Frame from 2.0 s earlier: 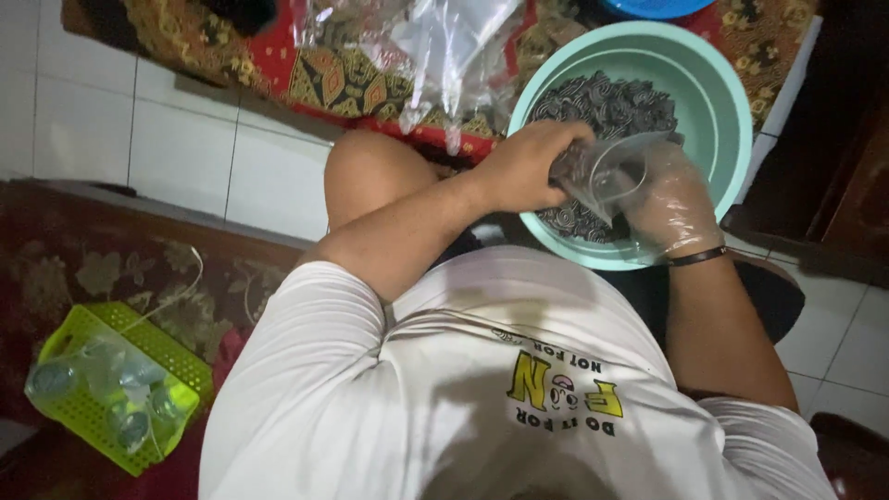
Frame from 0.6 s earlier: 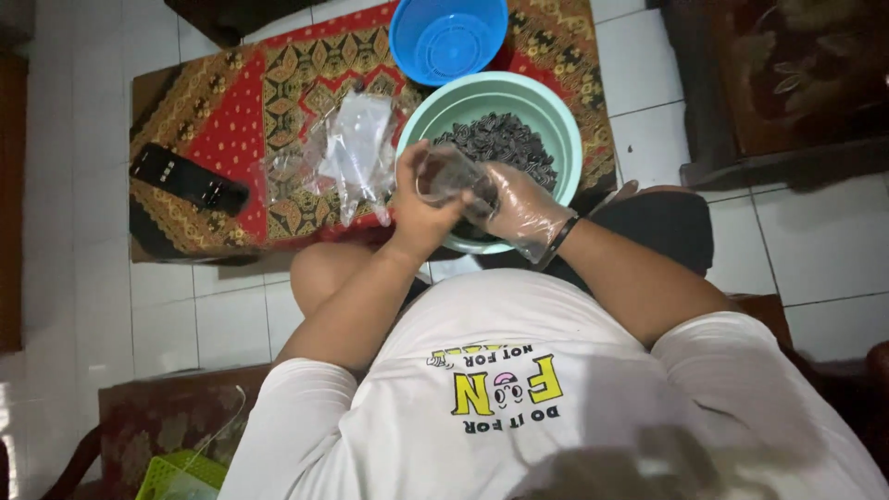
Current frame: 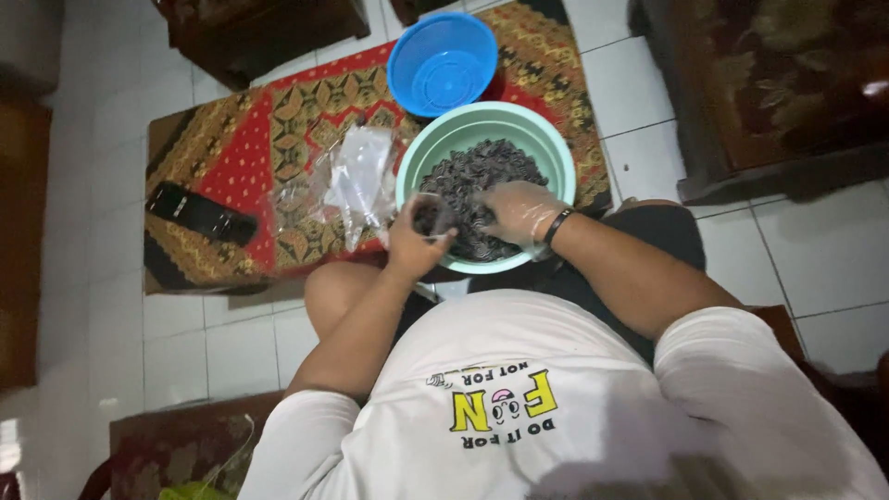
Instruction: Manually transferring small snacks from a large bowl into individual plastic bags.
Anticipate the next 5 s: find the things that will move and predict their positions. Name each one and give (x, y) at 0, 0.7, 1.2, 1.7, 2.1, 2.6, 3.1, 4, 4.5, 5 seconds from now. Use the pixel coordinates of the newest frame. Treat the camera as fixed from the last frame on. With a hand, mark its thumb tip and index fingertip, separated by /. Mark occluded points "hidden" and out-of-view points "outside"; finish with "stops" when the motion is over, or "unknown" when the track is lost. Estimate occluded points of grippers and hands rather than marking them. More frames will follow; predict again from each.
clear plastic bag of dark snacks: (431, 218) (444, 218) (450, 220) (449, 219) (449, 215) (455, 210) stops
left hand: (454, 233)/(429, 199) (455, 236)/(442, 203) (459, 241)/(443, 201) (460, 243)/(447, 201) (457, 238)/(441, 200) (457, 240)/(444, 198) (463, 241)/(453, 194) (455, 241)/(446, 196) stops
right hand: (481, 232)/(482, 203) (484, 219)/(489, 228) (465, 189)/(466, 189) (460, 192)/(465, 185) (490, 240)/(503, 236) (482, 201)/(477, 203) (456, 210)/(454, 205) (492, 252)/(498, 240) (476, 194)/(476, 199) (463, 191)/(462, 184)

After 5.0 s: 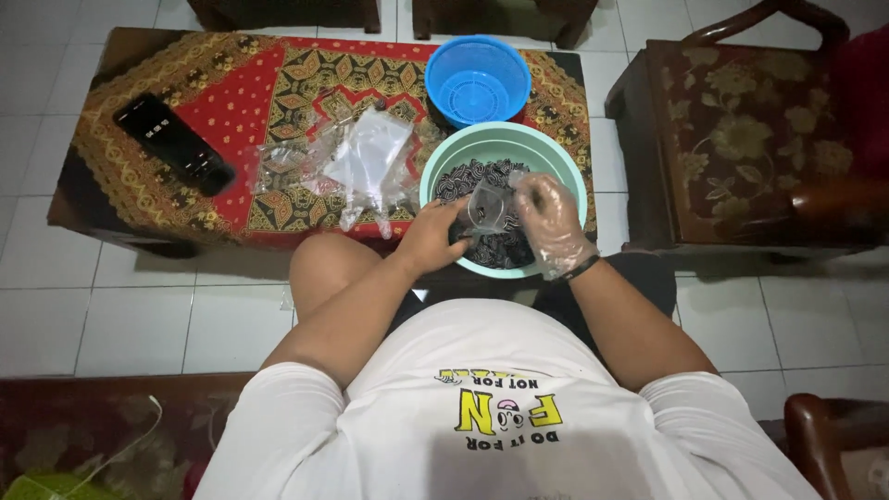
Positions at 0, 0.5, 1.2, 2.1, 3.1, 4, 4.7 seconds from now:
clear plastic bag of dark snacks: (481, 214) (471, 230) (474, 218) (479, 235) (483, 240) (478, 215) (478, 222)
right hand: (515, 192)/(513, 186) (494, 253)/(500, 252) (489, 255)/(498, 258) (523, 207)/(516, 201) (493, 252)/(499, 239) (520, 200)/(520, 201) (509, 206)/(498, 206)

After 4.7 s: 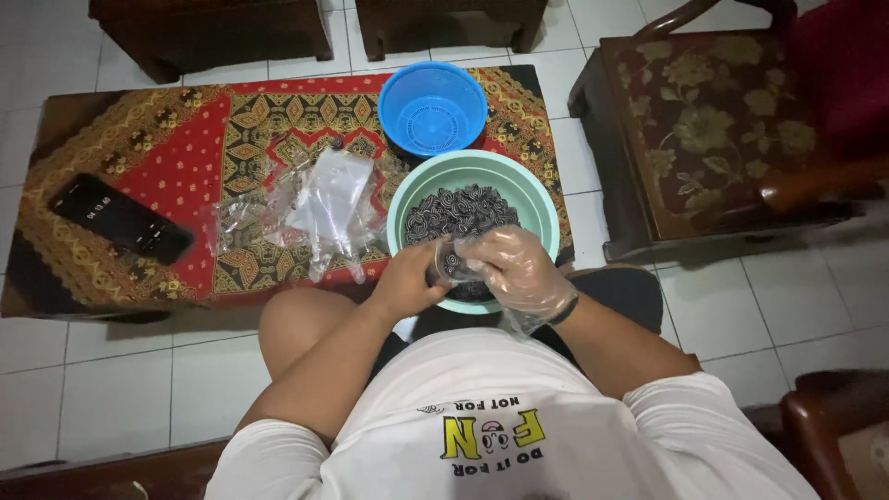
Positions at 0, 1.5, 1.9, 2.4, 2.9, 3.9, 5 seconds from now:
right hand: (474, 258)/(463, 259) (482, 239)/(479, 228) (460, 256)/(452, 253) (470, 283)/(478, 262) (480, 292)/(487, 289) (481, 220)/(479, 216) (472, 245)/(470, 247)

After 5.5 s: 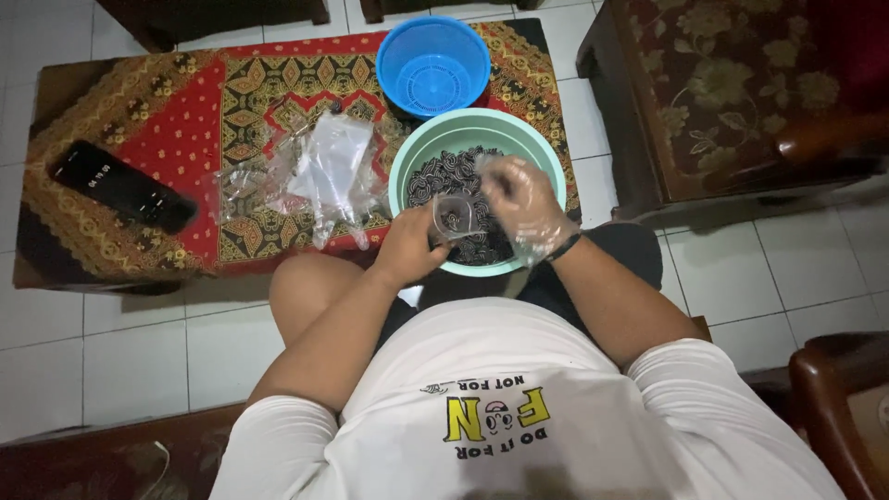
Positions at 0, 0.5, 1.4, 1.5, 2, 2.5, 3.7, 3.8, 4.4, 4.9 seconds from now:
right hand: (479, 181)/(477, 173) (486, 238)/(490, 236) (454, 220)/(450, 222) (458, 220)/(457, 216) (497, 248)/(497, 243) (483, 206)/(478, 204) (465, 201)/(460, 196) (483, 179)/(478, 176) (484, 236)/(488, 238) (491, 228)/(486, 233)

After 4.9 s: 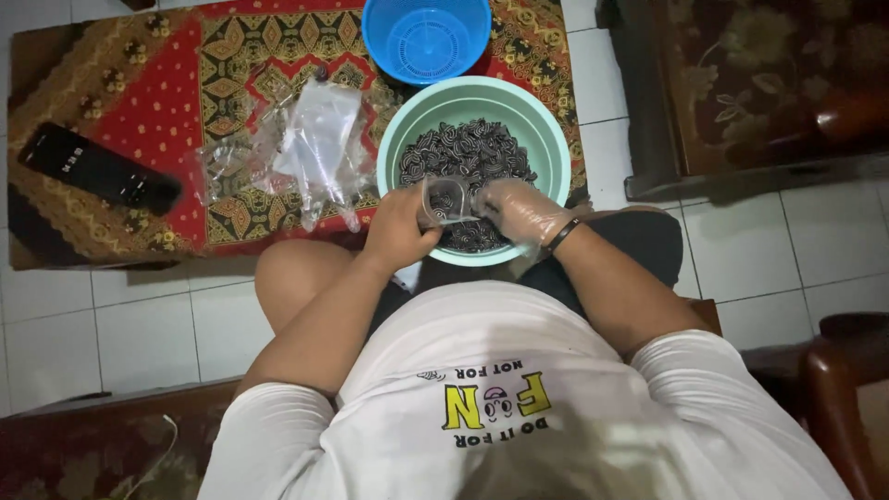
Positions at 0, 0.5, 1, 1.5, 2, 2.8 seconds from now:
right hand: (487, 212)/(482, 216) (468, 204)/(458, 200) (449, 219)/(445, 218) (473, 244)/(502, 250) (480, 219)/(484, 221) (463, 209)/(449, 208)

